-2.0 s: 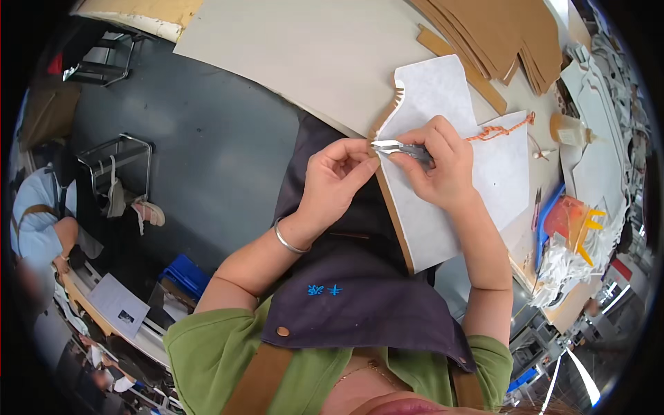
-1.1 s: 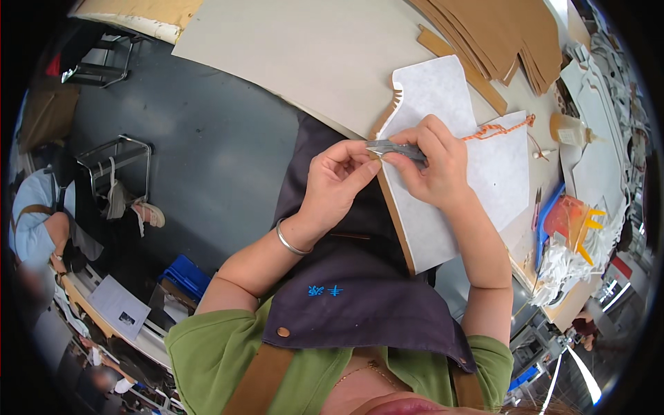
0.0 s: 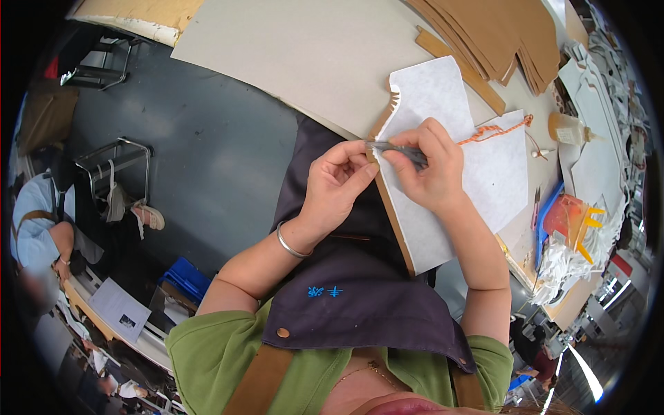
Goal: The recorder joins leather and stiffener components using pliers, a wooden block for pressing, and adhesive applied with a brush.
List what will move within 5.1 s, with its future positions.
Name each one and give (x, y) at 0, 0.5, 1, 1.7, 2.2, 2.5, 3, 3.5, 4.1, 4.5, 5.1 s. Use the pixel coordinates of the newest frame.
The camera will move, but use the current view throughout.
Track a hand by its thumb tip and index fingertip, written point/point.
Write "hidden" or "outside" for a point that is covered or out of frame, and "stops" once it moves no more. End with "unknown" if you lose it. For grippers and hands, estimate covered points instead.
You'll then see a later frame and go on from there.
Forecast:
brown leather panel with white backing: (446, 161) (448, 162) (448, 162) (447, 163) (446, 164) (447, 164) (411, 151) (352, 127) (352, 99) stops
metal thread snips with orange cord: (399, 150) (401, 150) (397, 148) (399, 153) (399, 150) (407, 148) (538, 149) (532, 140) stops
flat wooden pressing stick: (461, 70) (461, 70) (461, 70) (461, 70) (461, 70) (461, 70) (461, 70) (439, 70) (512, 175) (505, 188) (500, 195)
left hand: (375, 167)/(377, 147) (375, 169)/(377, 142) (376, 171)/(377, 142) (374, 172)/(375, 142) (374, 171)/(373, 140) (374, 172)/(375, 139) (252, 116)/(277, 73) (457, 95)/(470, 91) (409, 151)/(431, 150) (409, 158)/(433, 156) (410, 160)/(435, 157)
right hand: (388, 153)/(402, 145) (391, 152)/(404, 143) (386, 152)/(400, 143) (387, 151)/(400, 144) (391, 152)/(405, 144) (397, 147)/(411, 140) (540, 135)/(550, 130) (441, 79)/(459, 71) (534, 161)/(513, 173) (525, 168)/(496, 183) (523, 181)/(489, 183)

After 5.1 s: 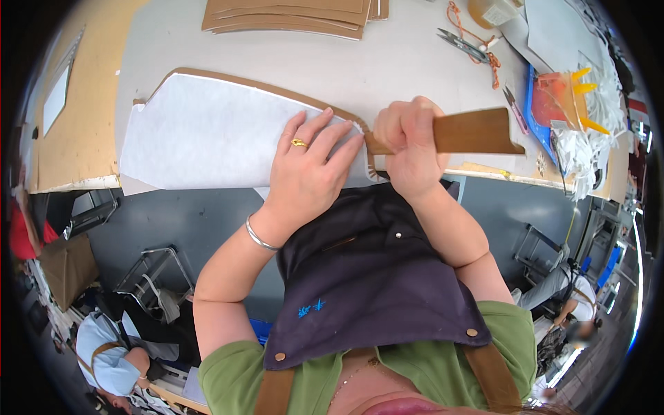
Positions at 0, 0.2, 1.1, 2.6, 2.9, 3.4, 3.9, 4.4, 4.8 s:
flat wooden pressing stick: (444, 134) (444, 137) (447, 112) (441, 80) (478, 104) (443, 118) (442, 117) (444, 119) (477, 91)
left hand: (340, 154)/(359, 138) (343, 151)/(357, 135) (340, 151)/(358, 133) (343, 153)/(356, 136) (341, 152)/(356, 137) (343, 148)/(354, 136) (345, 148)/(351, 136) (343, 146)/(349, 136) (249, 103)/(241, 88)
right hand: (444, 109)/(415, 133) (436, 116)/(409, 137) (437, 81)/(421, 116) (419, 59)/(406, 97) (466, 72)/(433, 105) (451, 103)/(424, 130) (415, 97)/(402, 123) (405, 97)/(393, 124) (475, 74)/(459, 105)

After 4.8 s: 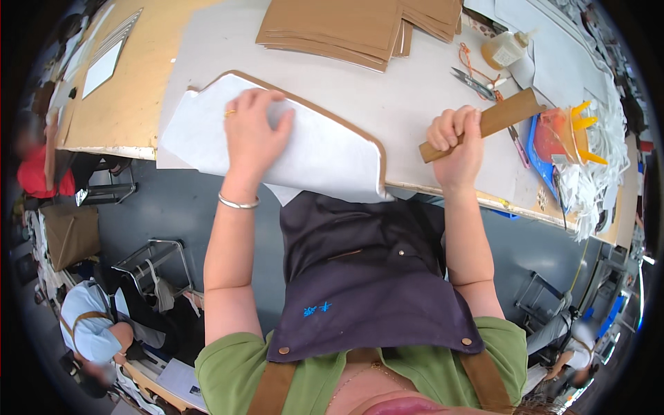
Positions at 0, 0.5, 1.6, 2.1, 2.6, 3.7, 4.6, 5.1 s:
brown leather panel with white backing: (275, 150) (316, 162) (316, 155) (316, 155) (315, 156) (317, 156) (306, 139) (298, 123)
flat wooden pressing stick: (480, 124) (472, 93) (430, 88) (418, 76) (390, 64) (423, 91) (507, 145) (507, 145)
left hand: (287, 113)/(282, 99) (362, 163)/(366, 136) (368, 167)/(368, 131) (368, 166)/(368, 131) (369, 168)/(367, 134) (368, 164)/(364, 134) (254, 118)/(239, 111) (326, 181)/(341, 171)
right hand: (476, 107)/(461, 134) (477, 68)/(463, 95) (461, 46)/(442, 85) (438, 34)/(426, 74) (402, 22)/(396, 66) (436, 58)/(423, 95) (468, 120)/(483, 113) (452, 144)/(420, 122)

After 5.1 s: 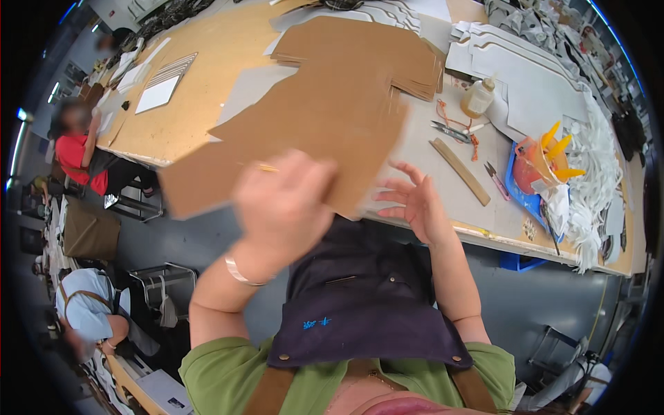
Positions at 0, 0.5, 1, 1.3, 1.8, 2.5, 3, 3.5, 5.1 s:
brown leather panel with white backing: (296, 145) (316, 170) (323, 162) (327, 91) (360, 71) (354, 73) (356, 76) (349, 64) (344, 56)
left hand: (310, 183)/(317, 173) (271, 132)/(252, 115) (267, 150)/(260, 136) (247, 96)/(251, 88) (303, 67)/(289, 58) (303, 76)/(302, 69) (306, 81)/(307, 72) (292, 72)/(297, 62) (254, 138)/(246, 123)
right hand: (414, 175)/(395, 164) (399, 196)/(410, 172) (400, 204)/(400, 195) (454, 131)/(459, 121) (439, 86)/(441, 81) (450, 101)/(448, 100) (450, 105)/(448, 103) (441, 100)/(439, 98) (244, 101)/(238, 82)

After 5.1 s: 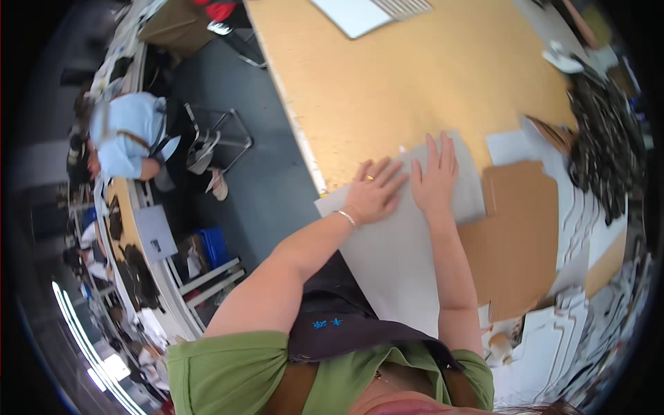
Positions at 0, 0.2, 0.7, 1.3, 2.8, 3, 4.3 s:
fanned stack of white brown-edged panels: (368, 10) (368, 10) (368, 10) (368, 10) (314, 4) (310, 22) (289, 37)
left hand: (393, 196)/(401, 174) (398, 200)/(405, 181) (316, 213)/(327, 197) (226, 139)/(229, 138) (322, 12)/(324, 11) (325, 30)/(337, 29) (301, 2)/outside
right hand: (421, 161)/(436, 138) (360, 129)/(370, 105) (378, 125)/(393, 102) (407, 66)/(425, 65) (355, 37)/(326, 27) (350, 61)/(333, 57) (354, 36)/(372, 45)

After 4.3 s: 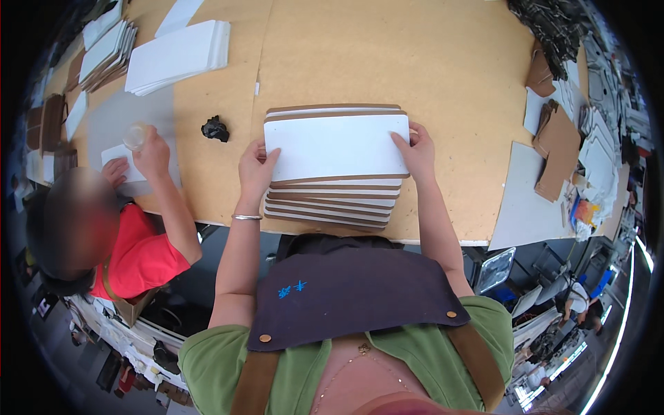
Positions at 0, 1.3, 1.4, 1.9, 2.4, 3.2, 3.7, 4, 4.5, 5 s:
pair of white brown-edged panels: (336, 145) (335, 143) (335, 141) (338, 144) (348, 91) (352, 42) (353, 16) stops
single white brown-edged panel: hidden hidden hidden hidden hidden (345, 116) (345, 116) (346, 117) (352, 56) (352, 55)
left hand: (278, 150)/(270, 140) (280, 149)/(269, 137) (281, 148)/(269, 136) (279, 148)/(267, 136) (288, 105)/(273, 80) (299, 44)/(288, 38) (290, 86)/(271, 74) (294, 114)/(282, 110) (294, 44)/(289, 36) (295, 48)/(291, 42)
right hand: (393, 136)/(405, 126) (393, 133)/(407, 127) (392, 130)/(406, 123) (396, 136)/(411, 116) (406, 113)/(415, 98) (409, 55)/(419, 52) (421, 83)/(432, 80) (406, 126)/(418, 118) (412, 61)/(413, 58) (412, 62)/(413, 60)

